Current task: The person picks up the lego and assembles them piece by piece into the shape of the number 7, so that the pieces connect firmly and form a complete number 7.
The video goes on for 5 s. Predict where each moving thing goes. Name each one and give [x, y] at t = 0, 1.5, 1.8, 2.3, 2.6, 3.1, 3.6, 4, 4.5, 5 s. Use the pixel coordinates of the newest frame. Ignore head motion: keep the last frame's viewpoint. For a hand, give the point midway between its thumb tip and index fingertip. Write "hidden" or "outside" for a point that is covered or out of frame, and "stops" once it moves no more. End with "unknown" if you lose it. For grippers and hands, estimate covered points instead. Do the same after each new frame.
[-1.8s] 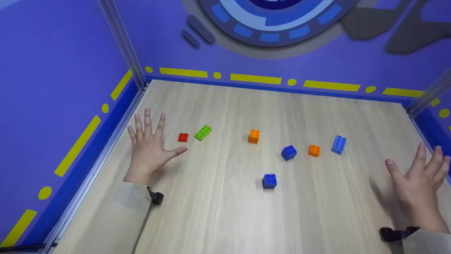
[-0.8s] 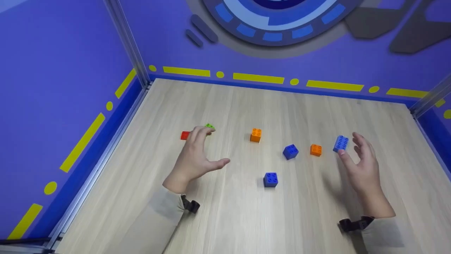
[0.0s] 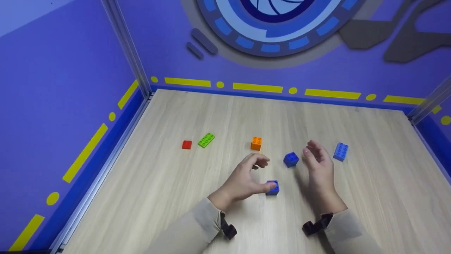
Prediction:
dark blue square brick: [291, 159] [283, 163] [281, 168] [276, 178] [276, 179] stops
left hand: [275, 175] [275, 190] stops
right hand: [309, 147] [289, 162] [288, 166] [283, 176] [282, 177] [280, 181] [278, 185] stops

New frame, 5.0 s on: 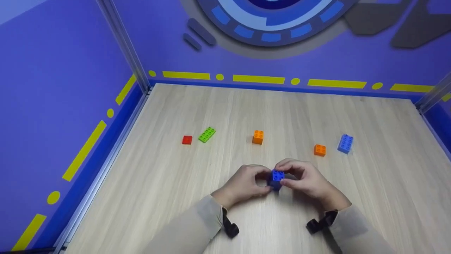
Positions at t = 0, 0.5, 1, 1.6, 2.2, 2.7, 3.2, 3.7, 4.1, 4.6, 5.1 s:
tall orange square brick: [258, 137] [258, 137] [258, 137] [258, 137] [257, 136] [273, 128] [281, 134] [284, 147] [282, 164] [282, 172] [281, 173]
right hand: [281, 179] [281, 179] [283, 176] [272, 136] [262, 136] [278, 129] [287, 134] [292, 148] [290, 166] [288, 173] [287, 173]

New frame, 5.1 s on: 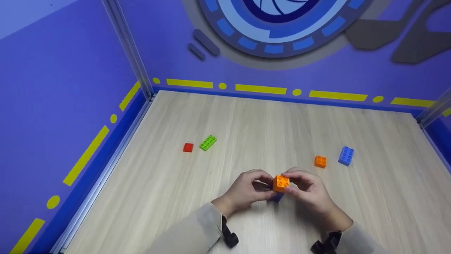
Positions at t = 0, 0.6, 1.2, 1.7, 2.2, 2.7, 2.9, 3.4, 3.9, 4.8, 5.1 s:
lime green flat plate: [208, 143] [208, 143] [208, 143] [208, 143] [208, 143] [208, 143] [208, 143] [212, 141] [211, 142] [229, 138] [244, 142]
left hand: [279, 190] [279, 191] [278, 191] [278, 191] [276, 188] [232, 134] [221, 131] [216, 141] [213, 147] [231, 142] [245, 147]

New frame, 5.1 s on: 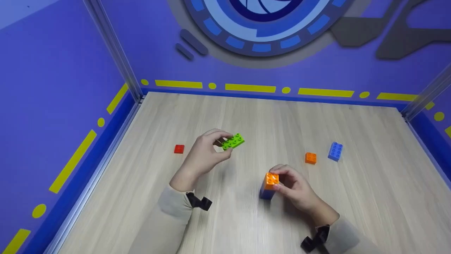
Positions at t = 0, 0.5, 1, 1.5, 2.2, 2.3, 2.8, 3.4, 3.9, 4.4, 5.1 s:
lime green flat plate: [233, 142] [246, 152] [257, 166] [266, 178] stops
left hand: [235, 146] [248, 158] [257, 170] [265, 182] [267, 181] [267, 181] [268, 180] stops

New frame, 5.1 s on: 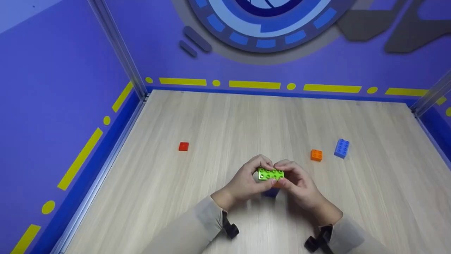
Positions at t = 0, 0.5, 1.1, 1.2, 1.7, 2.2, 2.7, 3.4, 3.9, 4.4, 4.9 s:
small red square plate: [183, 146] [183, 146] [183, 146] [183, 146] [183, 146] [183, 146] [185, 146] [192, 140] [207, 140] [233, 150] [249, 165]
left hand: [276, 180] [271, 173] [230, 141] [224, 138] [191, 135] [190, 144] [190, 149] [200, 139] [217, 141] [241, 153] [258, 169]

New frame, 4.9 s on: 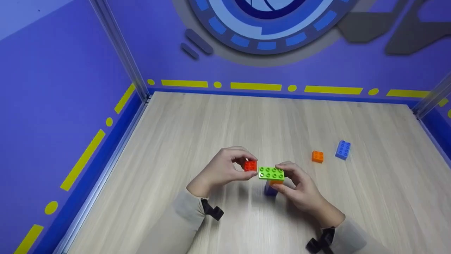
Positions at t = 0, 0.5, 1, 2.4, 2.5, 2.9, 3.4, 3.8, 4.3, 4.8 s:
light blue rectangular brick: [343, 150] [343, 150] [343, 150] [343, 150] [343, 150] [343, 150] [343, 148] [330, 144] [304, 145] [283, 143]
right hand: [276, 178] [276, 178] [276, 179] [299, 158] [309, 152] [345, 147] [346, 152] [336, 151] [311, 150] [292, 150]

